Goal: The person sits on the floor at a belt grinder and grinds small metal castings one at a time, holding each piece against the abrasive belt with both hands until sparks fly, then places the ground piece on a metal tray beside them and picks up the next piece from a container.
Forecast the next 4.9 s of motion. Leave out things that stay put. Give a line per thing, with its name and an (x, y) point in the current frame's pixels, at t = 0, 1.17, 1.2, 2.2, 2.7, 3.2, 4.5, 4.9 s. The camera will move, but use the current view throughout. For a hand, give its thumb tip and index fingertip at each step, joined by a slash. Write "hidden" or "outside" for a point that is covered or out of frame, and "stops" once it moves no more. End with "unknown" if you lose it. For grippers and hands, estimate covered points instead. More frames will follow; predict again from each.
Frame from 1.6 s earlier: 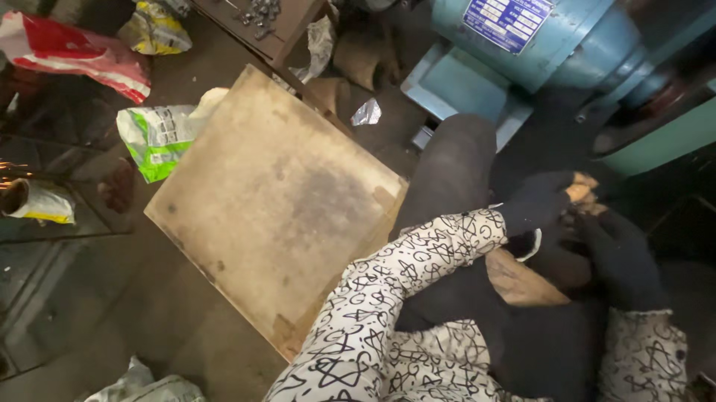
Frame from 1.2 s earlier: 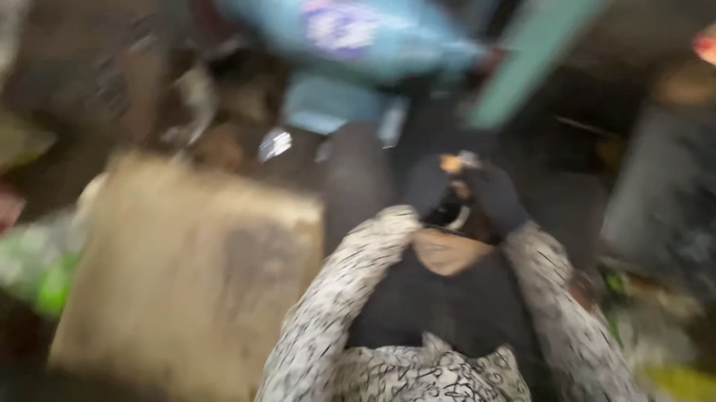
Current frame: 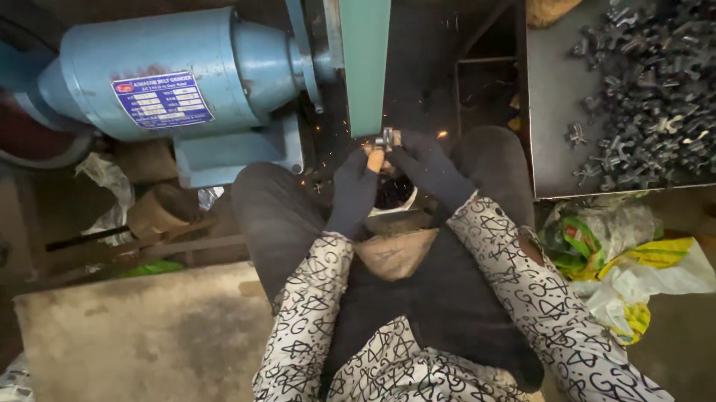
small cross-shaped metal casting: (386, 140) (382, 155) (383, 151) (381, 155) (386, 143) hidden hidden hidden
small cross-shaped metal casting: (576, 135) (576, 135) (576, 135) (576, 135) (576, 135) hidden (376, 145) (387, 137)
left hand: (378, 156)/(381, 153) (372, 156)/(374, 144) (371, 157)/(373, 144) (365, 156)/(362, 144) (374, 153)/(372, 156) (404, 205)/(393, 198) (371, 152)/(369, 145) (382, 146)/(385, 152)
right hand: (392, 152)/(379, 144) (393, 169)/(385, 161) (389, 171)/(381, 171) (386, 159)/(380, 164) (393, 149)/(386, 150) (570, 133)/(584, 125) (380, 157)/(379, 164) (387, 147)/(382, 154)

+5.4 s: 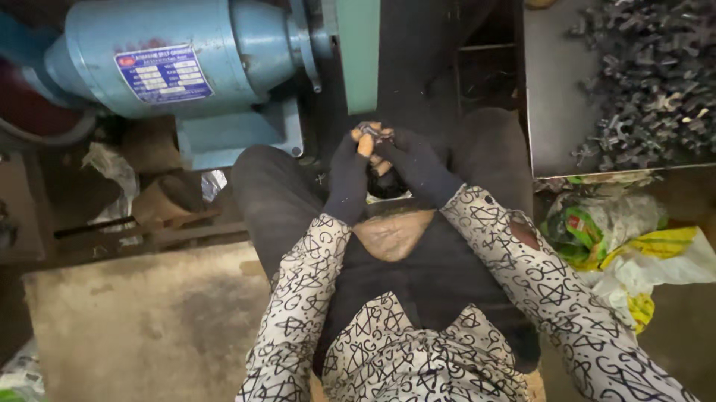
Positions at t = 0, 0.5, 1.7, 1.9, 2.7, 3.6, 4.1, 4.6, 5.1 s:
small cross-shaped metal casting: (377, 134) (383, 121) (394, 119) (410, 154) hidden hidden hidden hidden hidden
small cross-shaped metal casting: hidden hidden hidden hidden (495, 138) (381, 149) (371, 132) (385, 123) (380, 135)
left hand: (368, 140)/(376, 133) (373, 132)/(373, 129) (376, 133)/(380, 140) (397, 181)/(392, 166) (307, 278)/(283, 255) (371, 141)/(377, 136) (365, 140)/(375, 137) (375, 139)/(381, 137) (375, 138)/(381, 132)
right hand: (383, 142)/(376, 142) (388, 127)/(386, 132) (392, 133)/(389, 133) (510, 72)/(515, 65) (497, 145)/(491, 135) (379, 154)/(374, 164) (374, 143)/(374, 143) (386, 135)/(376, 135) (387, 142)/(384, 140)

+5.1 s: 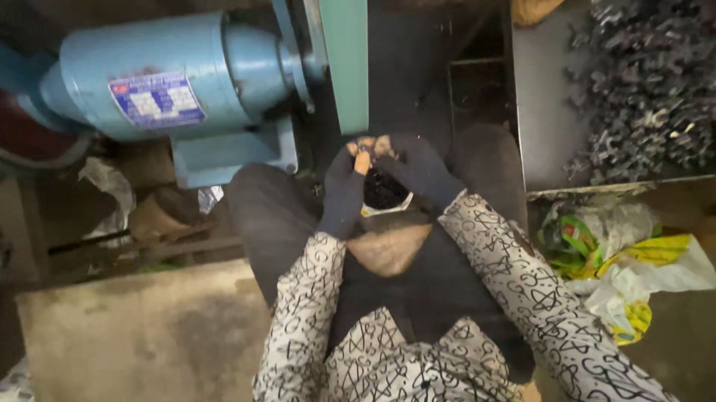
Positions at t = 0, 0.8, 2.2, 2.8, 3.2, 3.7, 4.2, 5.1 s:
small cross-shaped metal casting: (368, 150) (379, 137) (379, 153) hidden hidden hidden hidden hidden
small cross-shaped metal casting: hidden hidden hidden hidden hidden (356, 171) (358, 140) (372, 138)
left hand: (364, 153)/(370, 147) (367, 150)/(364, 152) (378, 166)/(376, 163) (379, 204)/(375, 190) (346, 152)/(357, 145) (348, 157)/(353, 145) (356, 154)/(358, 149) (367, 150)/(369, 150)
right hand: (376, 157)/(372, 155) (386, 143)/(383, 147) (436, 142)/(438, 131) (567, 47)/(574, 40) (373, 177)/(379, 166) (357, 186)/(357, 192) (366, 156)/(364, 154) (376, 149)/(370, 148)

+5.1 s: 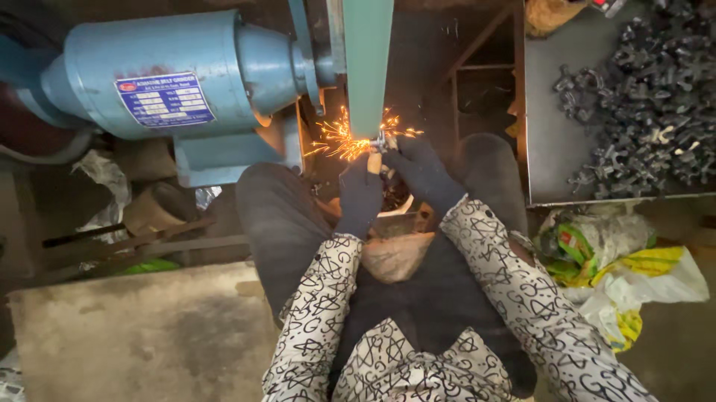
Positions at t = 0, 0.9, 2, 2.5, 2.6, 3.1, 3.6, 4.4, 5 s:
small cross-shaped metal casting: (380, 143) (385, 142) (381, 142) (399, 184) hidden hidden hidden hidden hidden
small cross-shaped metal casting: hidden hidden hidden hidden hidden hidden (370, 180) (371, 152) (379, 155)
left hand: (375, 155)/(377, 155) (370, 150)/(375, 153) (364, 156)/(363, 146) (404, 202)/(396, 188) (405, 198)/(395, 181) (376, 167)/(389, 172) (366, 163)/(367, 148) (363, 159)/(360, 152) (371, 159)/(376, 148)
right hand: (385, 154)/(379, 153) (384, 147)/(387, 152) (390, 147)/(381, 151) (548, 100)/(560, 90) (551, 107)/(556, 101) (404, 167)/(399, 161) (367, 185)/(364, 197) (377, 162)/(372, 156) (384, 161)/(378, 157)

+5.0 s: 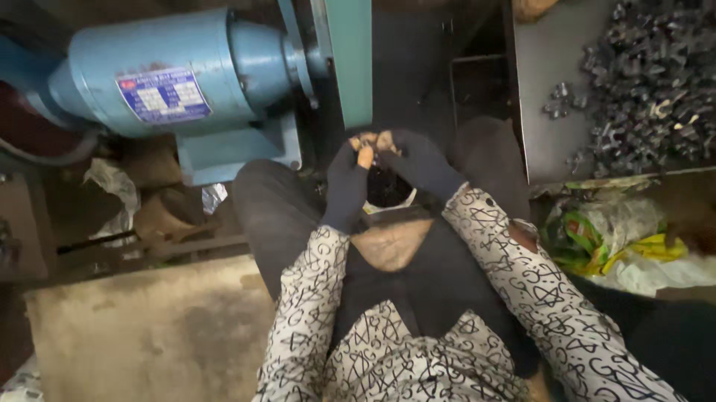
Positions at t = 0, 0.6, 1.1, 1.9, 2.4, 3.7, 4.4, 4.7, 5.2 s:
small cross-shaped metal casting: (562, 92) (562, 92) (562, 92) (562, 92) hidden (364, 137) (375, 129) (377, 145) (367, 130)
left hand: (366, 149)/(371, 138) (364, 142)/(367, 138) (365, 152)/(366, 141) (362, 143)/(361, 139) (405, 182)/(402, 169) (359, 149)/(365, 147) (369, 144)/(375, 148) (371, 148)/(373, 141) (357, 140)/(360, 145)
right hand: (378, 150)/(373, 146) (380, 137)/(383, 139) (389, 165)/(380, 151) (388, 137)/(380, 139) (568, 80)/(577, 69) (369, 149)/(362, 156) (378, 145)/(373, 146) (383, 146)/(376, 140) (374, 136)/(380, 139)

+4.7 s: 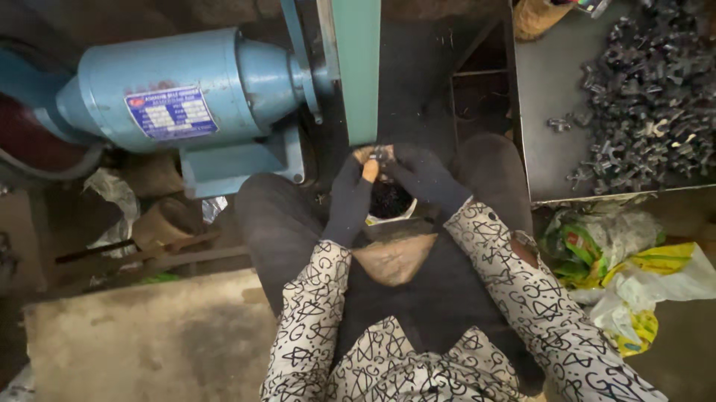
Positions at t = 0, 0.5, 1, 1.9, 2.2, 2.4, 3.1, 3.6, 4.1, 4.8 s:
small cross-shaped metal casting: (380, 161) (370, 146) (378, 154) (379, 146) (399, 173) hidden hidden hidden hidden hidden
small cross-shaped metal casting: (560, 124) (560, 124) (560, 124) (560, 124) (560, 124) (518, 136) (369, 178) (367, 151) (381, 147) (371, 153)
left hand: (374, 163)/(376, 155) (360, 154)/(363, 159) (364, 154)/(374, 154) (365, 153)/(366, 154) (393, 193)/(386, 188) (409, 199)/(402, 184) (356, 162)/(365, 155) (360, 155)/(363, 152) (370, 158)/(371, 154) (362, 158)/(370, 155)
right hand: (386, 161)/(378, 155) (376, 151)/(382, 154) (393, 157)/(389, 144) (386, 146)/(381, 152) (501, 132)/(505, 109) (556, 125)/(561, 109) (367, 185)/(366, 196) (371, 161)/(372, 170) (380, 156)/(377, 156) (382, 164)/(377, 163)

